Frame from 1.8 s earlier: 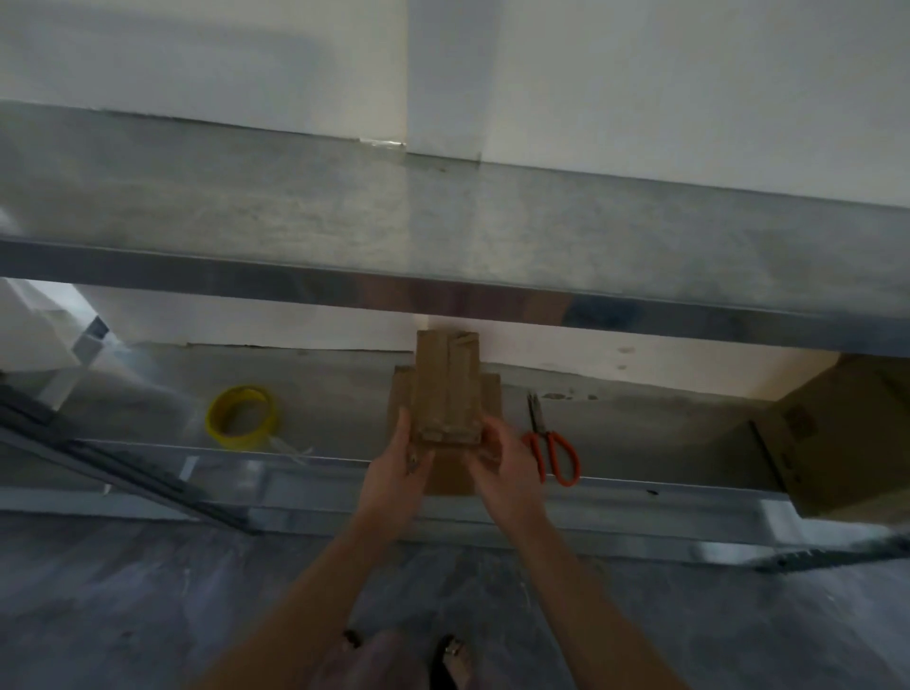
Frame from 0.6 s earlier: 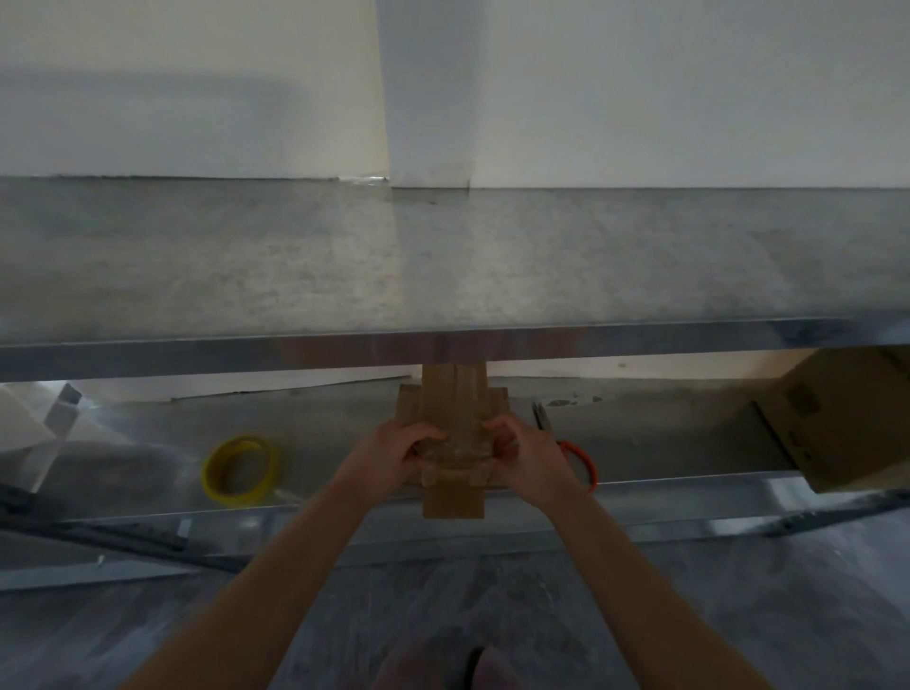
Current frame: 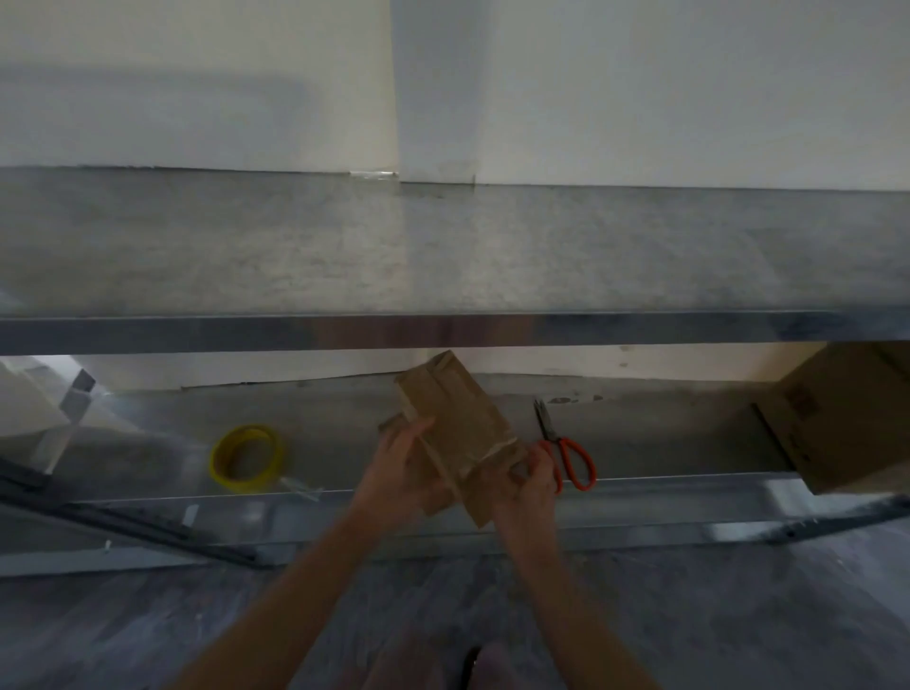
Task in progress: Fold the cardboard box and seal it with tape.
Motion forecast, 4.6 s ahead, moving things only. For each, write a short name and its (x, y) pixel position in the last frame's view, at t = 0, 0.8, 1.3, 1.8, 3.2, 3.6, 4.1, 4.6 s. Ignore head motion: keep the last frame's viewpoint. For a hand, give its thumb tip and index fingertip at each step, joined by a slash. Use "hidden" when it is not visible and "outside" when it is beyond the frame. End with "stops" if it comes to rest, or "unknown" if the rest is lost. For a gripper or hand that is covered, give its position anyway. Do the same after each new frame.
small brown cardboard box: (456, 435) (453, 456) (438, 425) (437, 424) (430, 427) stops
yellow tape roll: (249, 458) (249, 458) (249, 458) (249, 458) (226, 489) (305, 513) (350, 517) (337, 485)
left hand: (458, 484)/(434, 420) (378, 492)/(370, 421) (401, 490)/(381, 439) (413, 483)/(400, 430) (224, 496)/(251, 467) (332, 531)/(317, 498) (376, 514)/(364, 483) (365, 491)/(362, 462)
right hand: (480, 466)/(512, 449) (466, 470)/(496, 455) (432, 470)/(463, 435) (448, 467)/(471, 423) (307, 482)/(318, 473) (392, 506)/(397, 493) (494, 470)/(498, 467) (490, 459)/(495, 457)

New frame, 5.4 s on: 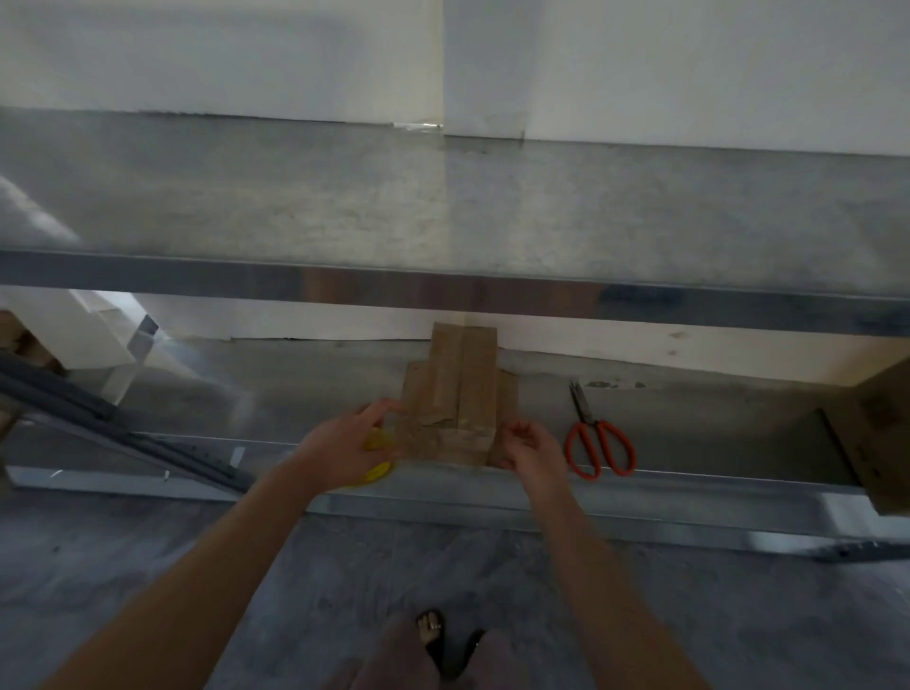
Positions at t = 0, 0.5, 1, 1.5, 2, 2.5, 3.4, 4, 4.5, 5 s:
yellow tape roll: (364, 458) (334, 429) (346, 430) (369, 431) (360, 430) (335, 439) (331, 432) (331, 440) (335, 441) (338, 438)
red-handled scissors: (593, 434) (593, 434) (593, 434) (590, 431) (597, 428) (481, 530) (383, 522) (388, 507) (385, 513) (527, 489)
left hand: (403, 448)/(404, 408) (365, 438)/(370, 413) (366, 442)/(377, 417) (382, 441)/(393, 414) (380, 434)/(390, 405) (359, 444)/(373, 417) (357, 429)/(375, 405) (356, 438)/(375, 414) (360, 441)/(377, 419) (359, 437)/(376, 411)
right hand: (498, 433)/(499, 430) (462, 433)/(467, 402) (467, 427)/(468, 400) (590, 446)/(608, 428) (602, 435)/(611, 436) (471, 546)/(496, 519) (369, 521)/(381, 533) (387, 520)/(381, 521) (379, 503)/(394, 527) (521, 499)/(548, 482)

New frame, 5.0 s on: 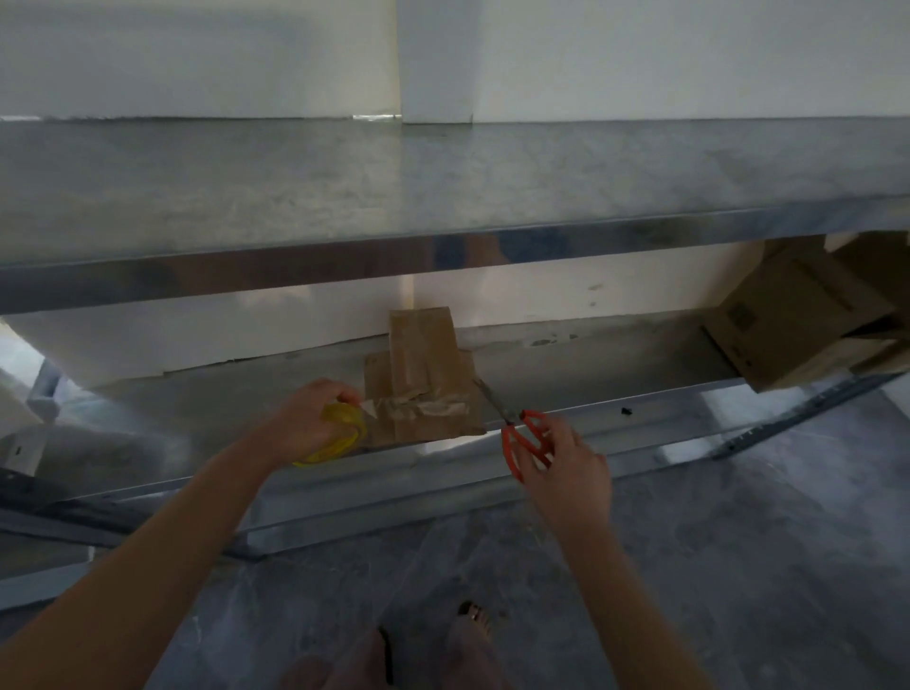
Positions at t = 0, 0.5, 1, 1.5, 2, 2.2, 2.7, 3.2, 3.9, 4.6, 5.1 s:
yellow tape roll: (333, 432) (336, 451) (331, 431) (319, 435) (298, 435) (289, 426) (270, 430) (233, 411) (237, 429) stops
red-handled scissors: (518, 431) (530, 383) stops
left hand: (350, 428)/(361, 400) (356, 441)/(360, 415) (352, 424)/(360, 400) (347, 435)/(356, 409) (312, 429)/(319, 411) (306, 419)/(310, 402) (291, 443)/(294, 418) (254, 436)/(257, 399) (249, 454)/(250, 430) (380, 449)/(377, 396) (413, 421)/(390, 378)
right hand: (516, 440)/(533, 421) (534, 389)/(540, 379) (455, 439)/(471, 393) (383, 407)/(413, 385) (394, 403)/(415, 380) (382, 411)/(415, 377) (298, 426)/(305, 422) (289, 436)/(291, 437) (299, 452)/(318, 440) (420, 441)/(419, 403) (449, 423)/(454, 373)

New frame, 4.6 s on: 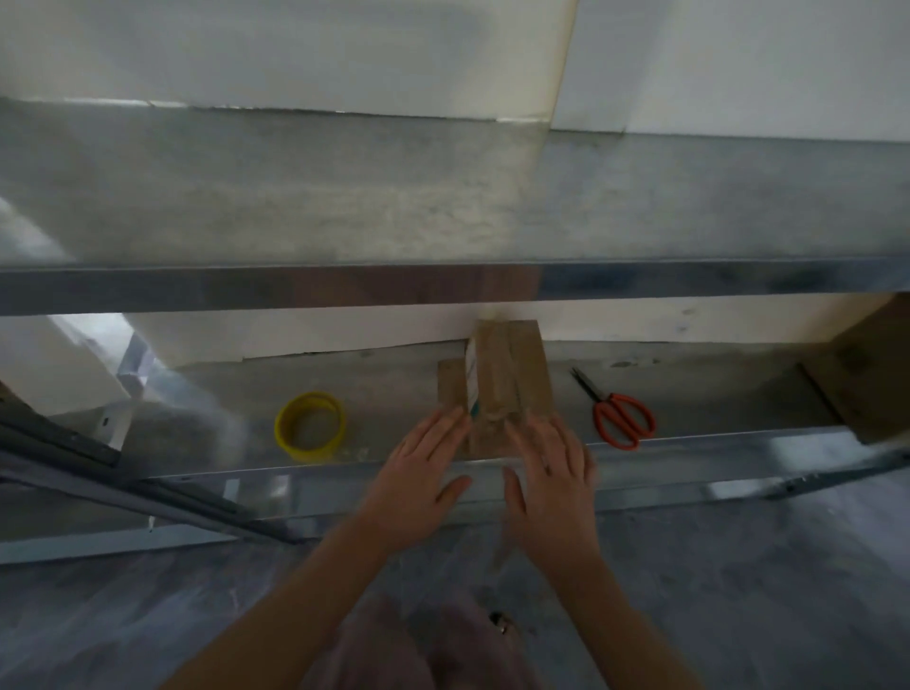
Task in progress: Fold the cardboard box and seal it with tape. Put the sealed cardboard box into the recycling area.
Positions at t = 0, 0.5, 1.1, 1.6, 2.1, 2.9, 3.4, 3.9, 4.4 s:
small brown cardboard box: (502, 386) (508, 388) (507, 385) (507, 386) (507, 383) (511, 390) (504, 398) (511, 401) (654, 393)
left hand: (470, 471)/(467, 413) (499, 442)/(478, 393) (509, 424)/(489, 392) (500, 441)/(505, 388) (493, 430)/(502, 390) (534, 459)/(487, 394) (530, 452)/(490, 398) (505, 481)/(494, 420) (584, 459)/(562, 393)
right hand: (511, 467)/(511, 425) (534, 447)/(542, 394) (531, 427)/(539, 396) (553, 441)/(543, 394) (538, 429)/(540, 397) (554, 413)/(533, 425) (525, 452)/(553, 398) (495, 444)/(559, 402) (627, 470)/(725, 427)

